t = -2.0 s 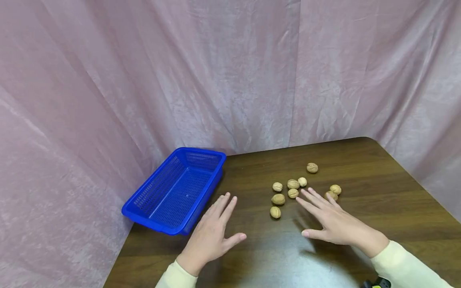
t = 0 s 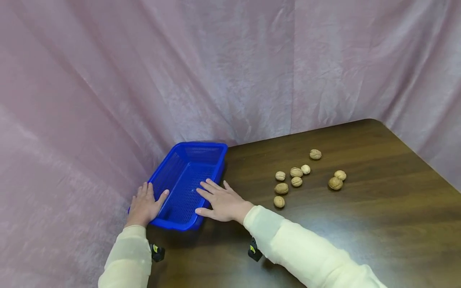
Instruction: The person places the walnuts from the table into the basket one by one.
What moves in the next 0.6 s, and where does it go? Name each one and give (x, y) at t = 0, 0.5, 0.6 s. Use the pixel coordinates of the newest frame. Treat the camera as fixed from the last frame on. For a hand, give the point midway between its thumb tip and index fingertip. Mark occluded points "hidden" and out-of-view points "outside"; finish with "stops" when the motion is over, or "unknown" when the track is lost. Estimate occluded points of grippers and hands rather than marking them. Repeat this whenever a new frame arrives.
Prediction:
blue plastic basket: (182, 186) (192, 185) (192, 185)
left hand: (157, 187) (174, 190) (177, 190)
right hand: (194, 200) (210, 194) (212, 193)

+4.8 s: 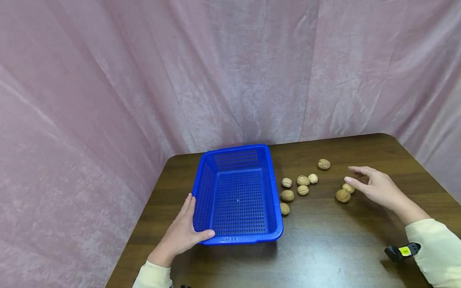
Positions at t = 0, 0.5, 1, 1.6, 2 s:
small golden walnut: (349, 188) (349, 188) (349, 187) (340, 175) (291, 166)
right hand: (343, 174) (343, 184) (343, 187) (334, 176) (286, 168)

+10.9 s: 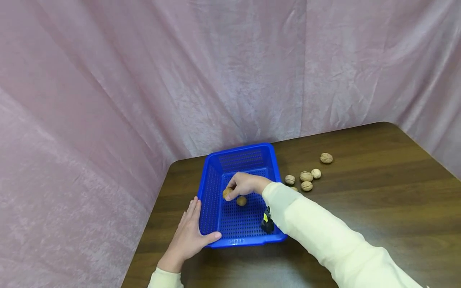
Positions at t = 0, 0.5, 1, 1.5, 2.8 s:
large brown walnut: (228, 194) (232, 195) (234, 199) (220, 234) (220, 234)
right hand: (224, 198) (229, 199) (230, 201) (229, 198) (304, 145)

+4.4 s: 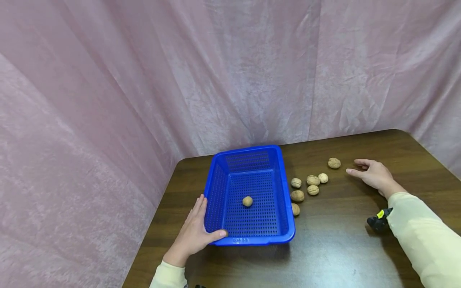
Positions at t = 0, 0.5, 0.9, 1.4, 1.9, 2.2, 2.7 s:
tan oval walnut: (334, 163) (334, 163) (334, 163) (334, 163) (341, 160) (339, 156) (310, 148)
right hand: (347, 165) (332, 162) (330, 162) (332, 162) (338, 159) (337, 155) (308, 150)

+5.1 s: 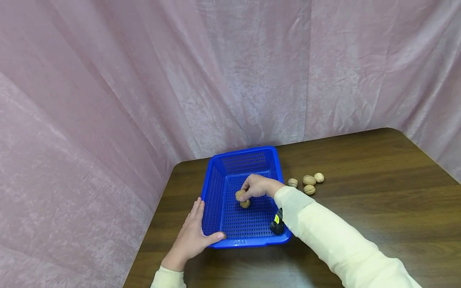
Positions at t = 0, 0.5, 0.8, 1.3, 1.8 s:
tan oval walnut: (241, 195) (225, 206) stops
right hand: (238, 199) (239, 196) (239, 195) (234, 188) (230, 179)

